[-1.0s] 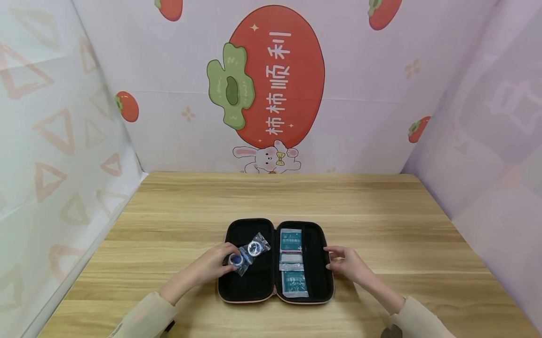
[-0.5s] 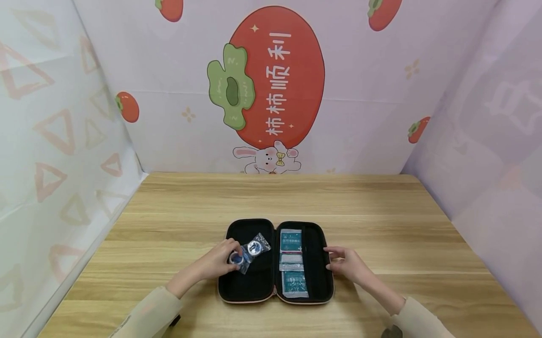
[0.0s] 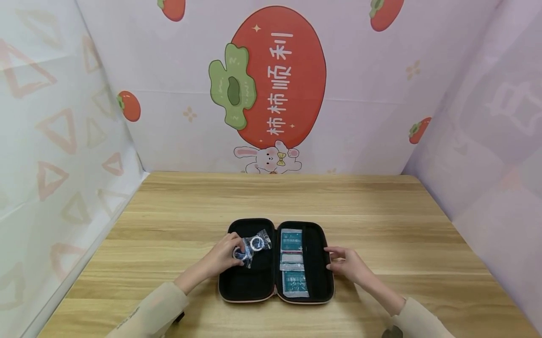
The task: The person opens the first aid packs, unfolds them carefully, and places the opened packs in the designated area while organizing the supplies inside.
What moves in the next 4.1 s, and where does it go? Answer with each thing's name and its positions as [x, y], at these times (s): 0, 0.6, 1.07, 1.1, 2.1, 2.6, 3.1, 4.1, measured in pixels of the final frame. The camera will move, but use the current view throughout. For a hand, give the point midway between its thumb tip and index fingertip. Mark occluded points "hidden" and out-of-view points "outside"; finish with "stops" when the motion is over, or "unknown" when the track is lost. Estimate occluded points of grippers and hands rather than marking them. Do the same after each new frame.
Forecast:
tape roll in clear wrapper: [241, 253] [242, 256] [243, 260] [243, 260] [250, 264] [251, 278] [248, 287] [248, 286]
tape roll in clear wrapper: [257, 243] [257, 243] [257, 243] [257, 243] [257, 243] [257, 243] [257, 243] [253, 253]
left hand: [243, 261] [245, 267] [244, 271] [245, 271] [250, 276] [248, 279] [247, 280] [252, 257]

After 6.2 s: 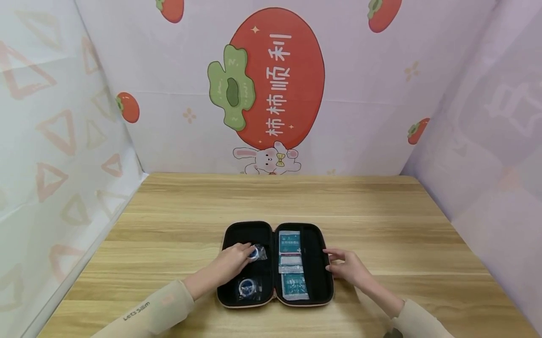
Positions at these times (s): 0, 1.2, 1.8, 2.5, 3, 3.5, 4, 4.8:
red zippered first aid case: [274, 265] [274, 265] [274, 265] [274, 265] [275, 264] [275, 263] [274, 258] [283, 254]
tape roll in clear wrapper: [247, 287] [247, 287] [247, 287] [247, 287] [247, 287] [247, 285] [246, 274] hidden
tape roll in clear wrapper: [254, 253] [250, 234] [248, 234] [246, 235] [246, 235] [246, 232] [250, 222] hidden
left hand: [254, 255] [249, 239] [245, 244] [221, 251] [217, 263] [220, 262] [223, 240] [259, 233]

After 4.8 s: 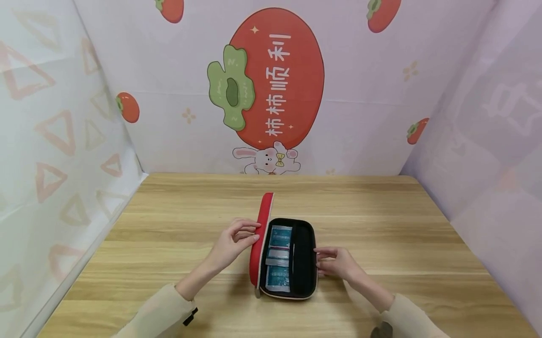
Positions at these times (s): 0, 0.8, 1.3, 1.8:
left hand: [258, 233] [259, 261] [237, 256] [211, 258]
right hand: [317, 260] [327, 254] [332, 247] [345, 250]

